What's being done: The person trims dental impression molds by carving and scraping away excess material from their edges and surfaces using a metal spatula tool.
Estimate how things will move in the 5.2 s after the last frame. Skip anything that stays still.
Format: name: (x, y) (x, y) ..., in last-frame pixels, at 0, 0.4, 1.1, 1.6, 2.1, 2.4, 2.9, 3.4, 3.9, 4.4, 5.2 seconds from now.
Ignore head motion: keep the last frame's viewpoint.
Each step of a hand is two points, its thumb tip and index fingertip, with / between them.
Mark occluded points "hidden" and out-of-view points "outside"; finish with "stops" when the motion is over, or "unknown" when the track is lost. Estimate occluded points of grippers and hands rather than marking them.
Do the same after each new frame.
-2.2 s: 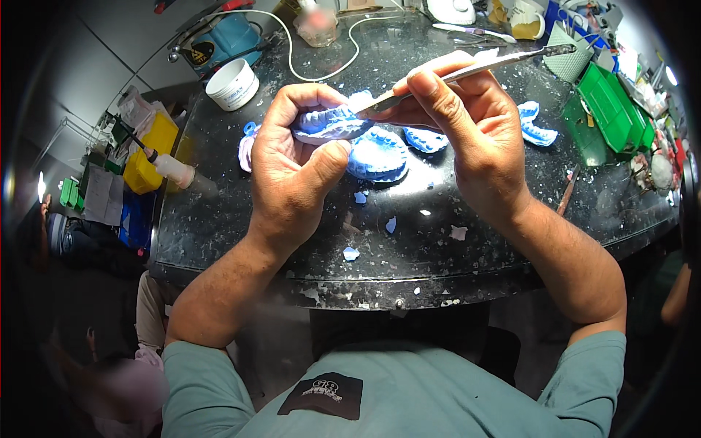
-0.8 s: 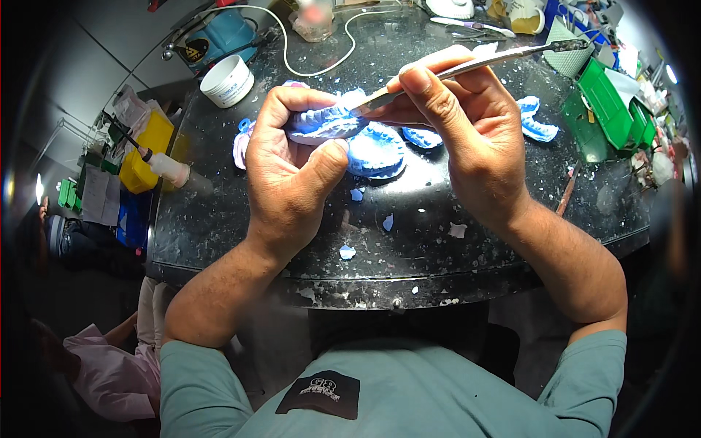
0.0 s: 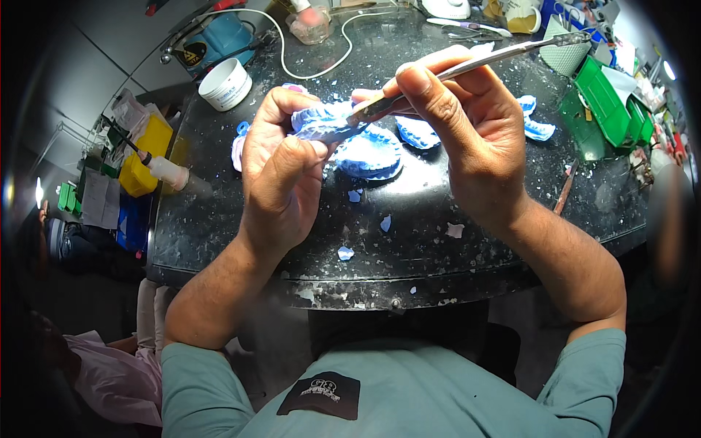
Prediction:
blue dental arch cast: (326, 123) (330, 129) (331, 137) (325, 130) (333, 140) (333, 138) (328, 133) (347, 120) stops
metal spatula tool: (469, 66) (468, 67) (471, 72) (479, 54) (474, 59) (470, 59) (468, 62) (480, 54) (475, 56) (464, 55) (466, 50)
left hand: (314, 142)/(313, 101) (319, 160)/(311, 113) (329, 168)/(313, 115) (292, 165)/(290, 113) (309, 185)/(296, 131) (312, 184)/(296, 131) (327, 172)/(324, 92) (378, 161)/(337, 66) (376, 159)/(338, 61) (378, 162)/(342, 61) (373, 163)/(349, 63)
right hand: (417, 85)/(400, 77) (417, 91)/(399, 79) (411, 88)/(393, 88) (434, 65)/(413, 62) (428, 76)/(403, 75) (424, 74)/(404, 73) (428, 71)/(406, 72) (447, 62)/(421, 58) (435, 67)/(409, 56) (428, 64)/(404, 61) (435, 61)/(410, 55)

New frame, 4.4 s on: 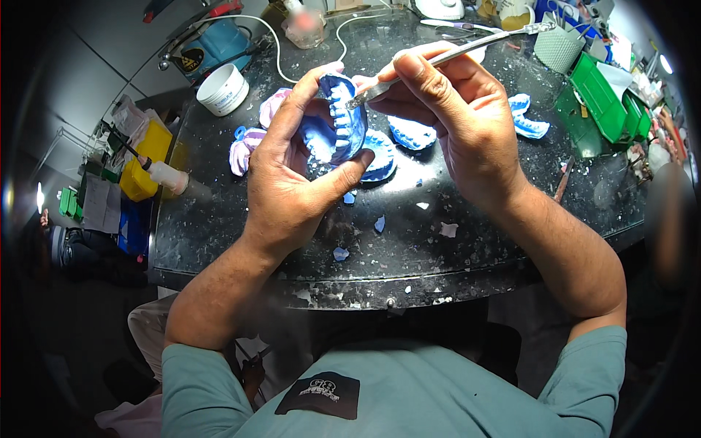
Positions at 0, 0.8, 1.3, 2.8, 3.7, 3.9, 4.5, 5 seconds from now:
metal spatula tool: (449, 55) (452, 50) (448, 53) (451, 49) (442, 55) (442, 54) (435, 54) (428, 52)
left hand: (369, 163)/(332, 65) (364, 164)/(339, 67) (362, 162)/(335, 70) (340, 160)/(339, 71) (362, 162)/(333, 76) (362, 162)/(333, 77) (356, 160)/(333, 77) (353, 160)/(333, 76)
right hand: (413, 65)/(391, 63) (420, 61)/(397, 57) (419, 61)/(398, 61) (387, 99)/(370, 86) (406, 73)/(381, 73) (403, 73)/(380, 71) (399, 77)/(377, 72) (391, 79)/(370, 81)

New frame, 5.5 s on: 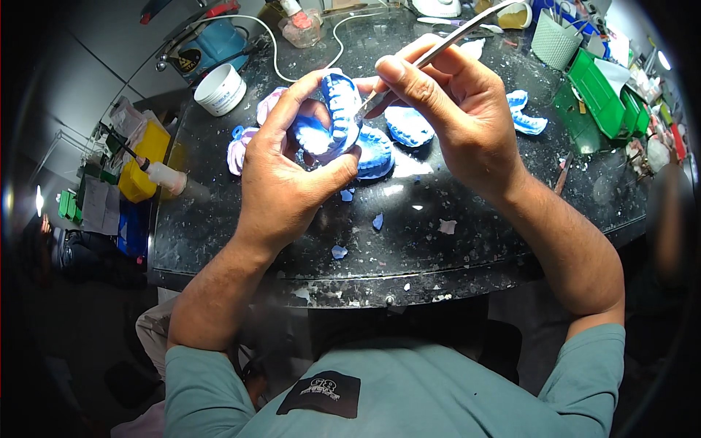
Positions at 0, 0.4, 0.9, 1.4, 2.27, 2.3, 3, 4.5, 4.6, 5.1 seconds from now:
blue dental arch cast: (333, 119) (329, 118) (326, 116) (327, 116) (326, 126) (326, 126) (323, 134) stops
metal spatula tool: (435, 50) (441, 50) (446, 50) (450, 48) (458, 50) (459, 50) (453, 61) (444, 56) stops
left hand: (355, 158)/(328, 78) (353, 149)/(324, 72) (352, 145)/(318, 71) (351, 146)/(319, 75) (362, 143)/(350, 100) (361, 144)/(349, 101) (340, 149)/(339, 103) (340, 146)/(340, 109) stops
right hand: (395, 76)/(377, 74) (396, 77)/(378, 75) (389, 84)/(378, 84) (382, 89)/(373, 83) (399, 83)/(379, 75) (400, 83)/(380, 75) (388, 95)/(371, 85) stops

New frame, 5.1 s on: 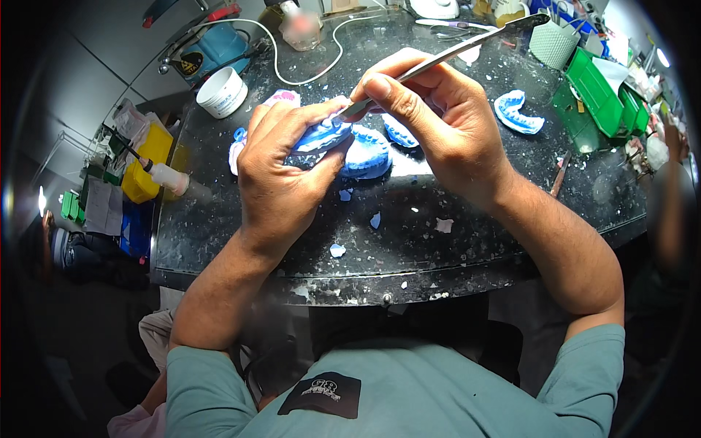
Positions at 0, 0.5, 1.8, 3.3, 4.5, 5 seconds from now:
left hand: (338, 144)/(336, 107) (341, 149)/(337, 113) (342, 149)/(335, 109) (341, 135)/(333, 94) (339, 135)/(331, 93) (339, 135)/(328, 92)
right hand: (379, 92)/(363, 90) (374, 93)/(357, 95) (383, 78)/(365, 89) (382, 87)/(364, 86) (375, 86)/(354, 86) (374, 84)/(352, 90)

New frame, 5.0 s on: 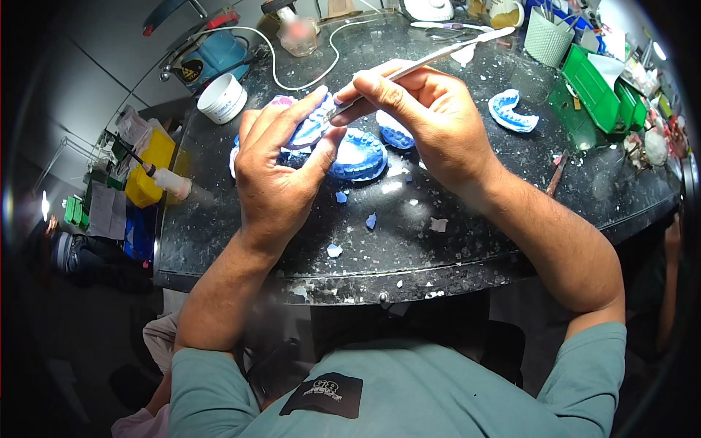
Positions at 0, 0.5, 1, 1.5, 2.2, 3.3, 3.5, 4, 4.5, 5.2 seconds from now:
blue dental arch cast: (310, 128) (306, 131) (325, 128) (326, 108) (328, 106) (309, 100) (303, 100) (295, 103) (300, 111) (300, 113)
metal spatula tool: (421, 62) (414, 77) (438, 101) (423, 89) (430, 106) (446, 96) (434, 93) (436, 60) (442, 60) (446, 84)
left hand: (333, 139)/(322, 97) (333, 137)/(323, 97) (342, 147)/(328, 110) (339, 145)/(316, 83) (298, 112)/(310, 89) (293, 105)/(306, 98) (293, 107)/(305, 99) (322, 123)/(292, 92) (334, 136)/(294, 99) (327, 139)/(304, 102)
right hand: (364, 88)/(344, 94) (359, 94)/(338, 100) (365, 89)/(346, 98) (366, 89)/(347, 75) (352, 106)/(359, 81) (392, 60)/(375, 46) (372, 83)/(368, 66) (369, 81)/(362, 76) (372, 86)/(366, 81) (364, 100)/(354, 87)

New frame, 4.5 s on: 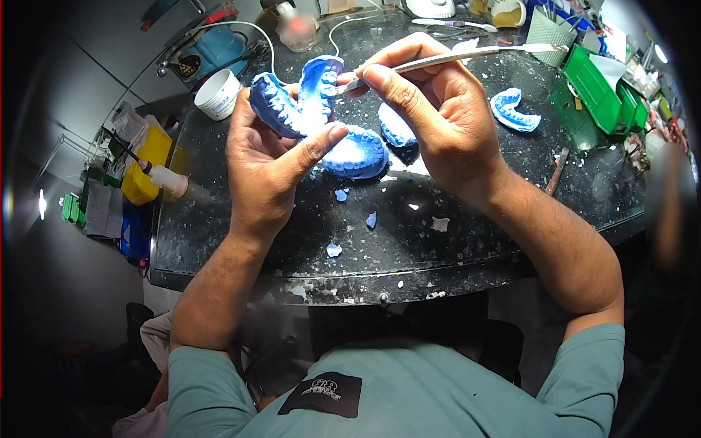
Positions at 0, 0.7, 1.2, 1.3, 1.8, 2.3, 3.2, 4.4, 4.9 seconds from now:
metal spatula tool: (449, 57) (453, 81) (447, 118) (446, 120) (447, 112) (446, 112) (455, 93) (468, 38) (466, 64)
left hand: (336, 132)/(295, 94) (329, 135)/(305, 97) (320, 140)/(294, 98) (320, 140)/(294, 99) (324, 137)/(299, 98) (332, 142)/(292, 103) (346, 146)/(295, 116) (303, 120)/(297, 86) (337, 131)/(287, 62)
right hand: (376, 81)/(370, 76) (368, 95)/(358, 82) (367, 114)/(343, 95) (368, 116)/(343, 96) (358, 120)/(344, 97) (357, 120)/(344, 97) (373, 105)/(352, 88) (398, 55)/(392, 68) (397, 71)/(380, 70)

